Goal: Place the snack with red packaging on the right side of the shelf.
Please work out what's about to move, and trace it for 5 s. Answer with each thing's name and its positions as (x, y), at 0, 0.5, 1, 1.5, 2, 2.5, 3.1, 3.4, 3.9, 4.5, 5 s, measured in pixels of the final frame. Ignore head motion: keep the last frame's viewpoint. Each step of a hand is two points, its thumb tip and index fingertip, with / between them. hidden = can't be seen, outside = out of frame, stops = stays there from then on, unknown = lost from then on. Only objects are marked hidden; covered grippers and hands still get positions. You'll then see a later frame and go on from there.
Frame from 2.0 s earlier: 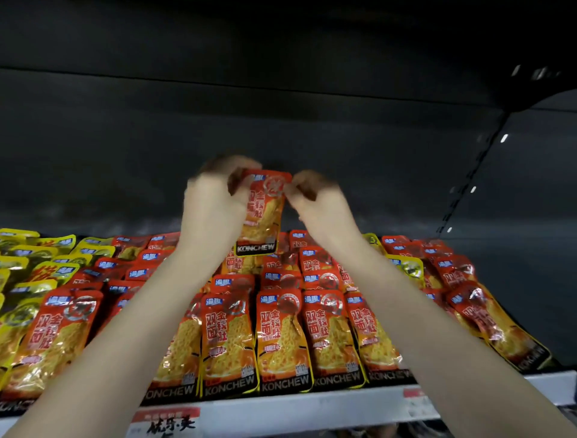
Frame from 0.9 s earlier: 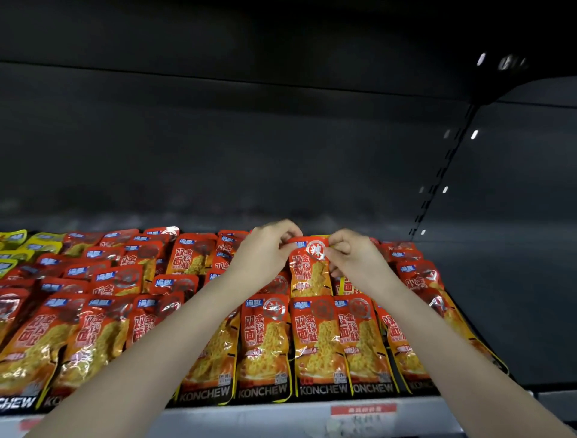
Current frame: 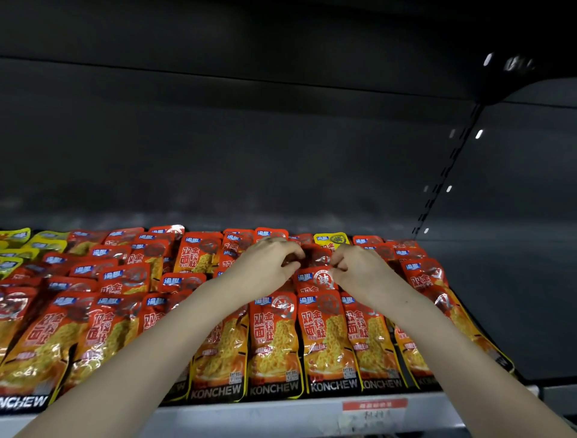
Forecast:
red KONCHEW snack packet: (316, 280) (303, 280) stops
left hand: (298, 259)/(304, 252) (289, 246)/(296, 241) (293, 240)/(295, 231) (293, 239)/(297, 236) (226, 210)/(239, 212) (177, 275)/(173, 277) (184, 259)/(181, 258) (177, 280)/(173, 275) (185, 289)/(179, 287) (190, 237)/(195, 234) (182, 236)/(189, 245)
right hand: (331, 263)/(331, 263) (313, 238)/(318, 249) (324, 234)/(323, 238) (324, 235)/(322, 237) (274, 226)/(267, 231) (185, 273)/(205, 270) (200, 255)/(201, 257) (172, 276)/(183, 276) (196, 280)/(209, 287) (205, 237)/(210, 230) (207, 238)/(205, 241)

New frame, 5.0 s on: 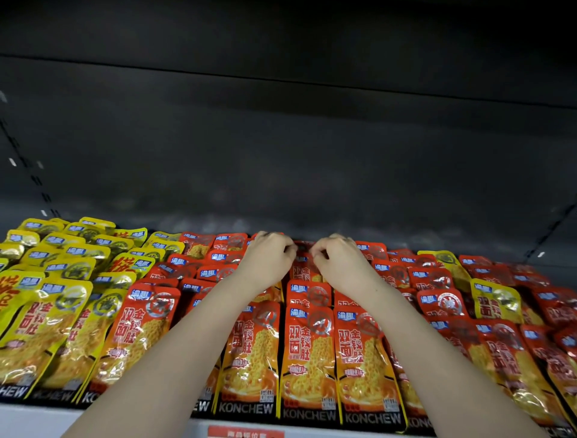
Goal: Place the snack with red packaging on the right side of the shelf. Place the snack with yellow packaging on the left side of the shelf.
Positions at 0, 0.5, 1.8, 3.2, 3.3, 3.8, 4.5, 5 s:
yellow KONCHEW snack packet: (496, 302) (496, 302) (512, 304) (468, 250) (440, 253) (269, 249) (143, 258) (63, 250)
left hand: (290, 245)/(293, 254) (293, 242)/(301, 236) (489, 284)/(475, 275) (445, 227)/(454, 229) (419, 229)/(427, 232) (254, 224)/(261, 231) (133, 231)/(135, 236) (58, 221)/(68, 215)
right hand: (317, 248)/(311, 251) (318, 246)/(316, 237) (516, 293)/(512, 291) (477, 226)/(461, 230) (450, 227)/(432, 233) (286, 219)/(272, 228) (169, 228)/(153, 234) (99, 227)/(90, 223)

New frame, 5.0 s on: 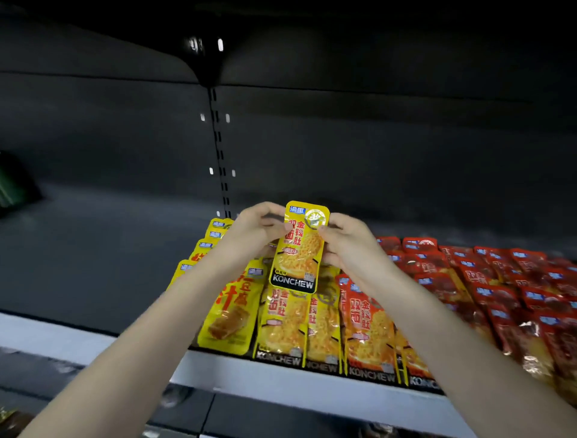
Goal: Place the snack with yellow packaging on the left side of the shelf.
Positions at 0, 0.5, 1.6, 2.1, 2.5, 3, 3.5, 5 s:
yellow KONCHEW snack packet: (299, 247) (233, 232) (217, 230) (231, 219) (255, 230) (255, 243) (253, 254) hidden
yellow KONCHEW snack packet: (283, 325) (283, 325) (283, 325) (283, 325) (283, 325) (283, 325) (283, 325) (297, 317)
left hand: (292, 222)/(294, 218) (220, 212)/(221, 206) (198, 214)/(201, 212) (212, 214)/(212, 210) (241, 226)/(236, 224) (241, 232)/(241, 202) (243, 248)/(243, 240) (290, 267)/(290, 258)
right hand: (317, 228)/(305, 224) (246, 217)/(242, 214) (225, 214)/(223, 215) (240, 202)/(236, 205) (262, 213)/(256, 216) (261, 230)/(257, 209) (255, 250)/(259, 233) (302, 263)/(303, 268)

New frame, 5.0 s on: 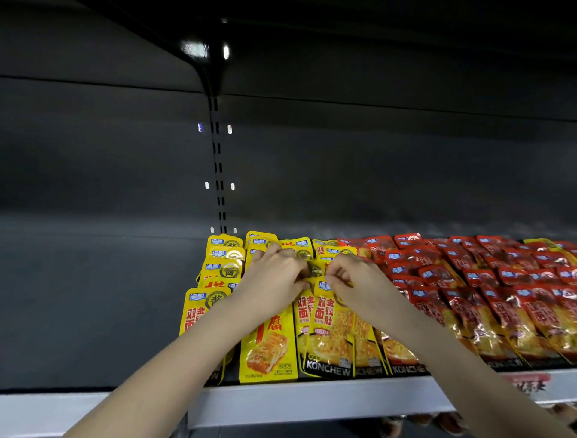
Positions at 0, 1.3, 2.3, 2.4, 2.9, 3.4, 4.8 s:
yellow KONCHEW snack packet: (331, 328) (317, 329) stops
left hand: (312, 278)/(307, 269) (293, 260)/(301, 250) (288, 252)/(299, 259) (287, 254)/(300, 260) (294, 252)/(294, 249) (285, 240)/(288, 249) (286, 227)/(282, 242)
right hand: (326, 273)/(326, 278) (308, 270)/(306, 277) (303, 261)/(310, 268) (303, 263)/(308, 269) (306, 249)/(312, 254) (313, 249)/(309, 254) (308, 235)/(311, 241)

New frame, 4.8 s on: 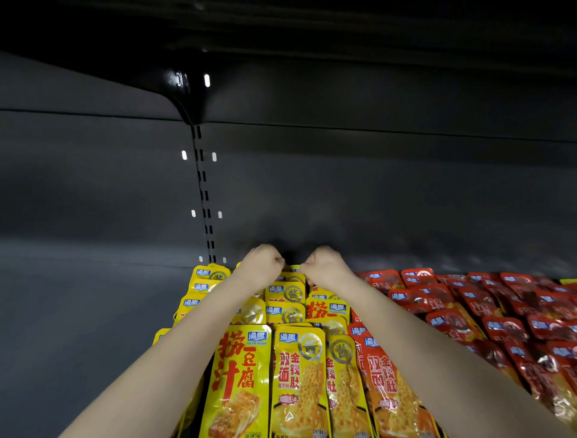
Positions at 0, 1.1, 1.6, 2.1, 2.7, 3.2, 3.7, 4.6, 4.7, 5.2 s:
left hand: (278, 259)/(271, 275) (314, 274)/(318, 275) (310, 270)/(309, 270) (304, 269)/(309, 278) (313, 279)/(311, 281) (315, 280)/(305, 282) (311, 271)/(309, 270) (320, 286)/(314, 287) (322, 295)/(314, 291) (319, 291)/(311, 281)
right hand: (302, 267)/(306, 274) (334, 280)/(331, 285) (337, 265)/(331, 273) (337, 267)/(330, 277) (345, 277)/(346, 283) (333, 283)/(343, 290) (339, 275)/(345, 279) (333, 287)/(344, 296) (330, 300)/(344, 306) (327, 285)/(334, 292)

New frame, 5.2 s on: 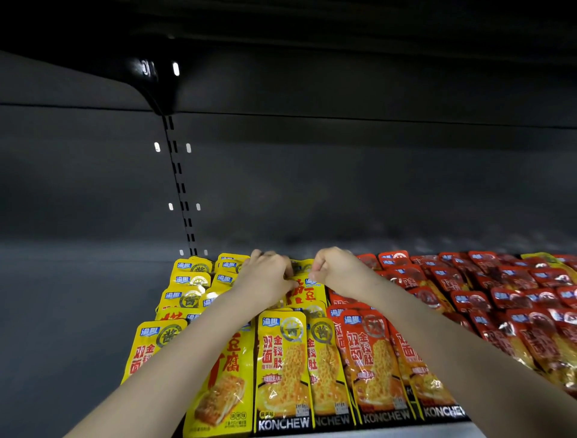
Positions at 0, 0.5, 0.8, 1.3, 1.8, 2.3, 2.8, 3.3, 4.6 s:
yellow KONCHEW snack packet: (283, 370) (283, 370) (283, 370) (283, 370) (283, 370) (283, 370) (285, 364) (297, 360) (278, 358)
left hand: (300, 277)/(292, 268) (305, 292)/(301, 283) (300, 295)/(296, 285) (301, 287)/(309, 293) (320, 318)/(311, 306) (293, 298)/(288, 285) (258, 315)/(267, 297) (260, 332)/(264, 301) (259, 311)/(262, 285)
right hand: (308, 271)/(314, 277) (313, 299)/(318, 299) (312, 301)/(318, 299) (325, 288)/(324, 295) (315, 319)/(319, 310) (311, 304)/(309, 305) (275, 327)/(280, 307) (295, 312)/(291, 304) (275, 313)/(280, 302)

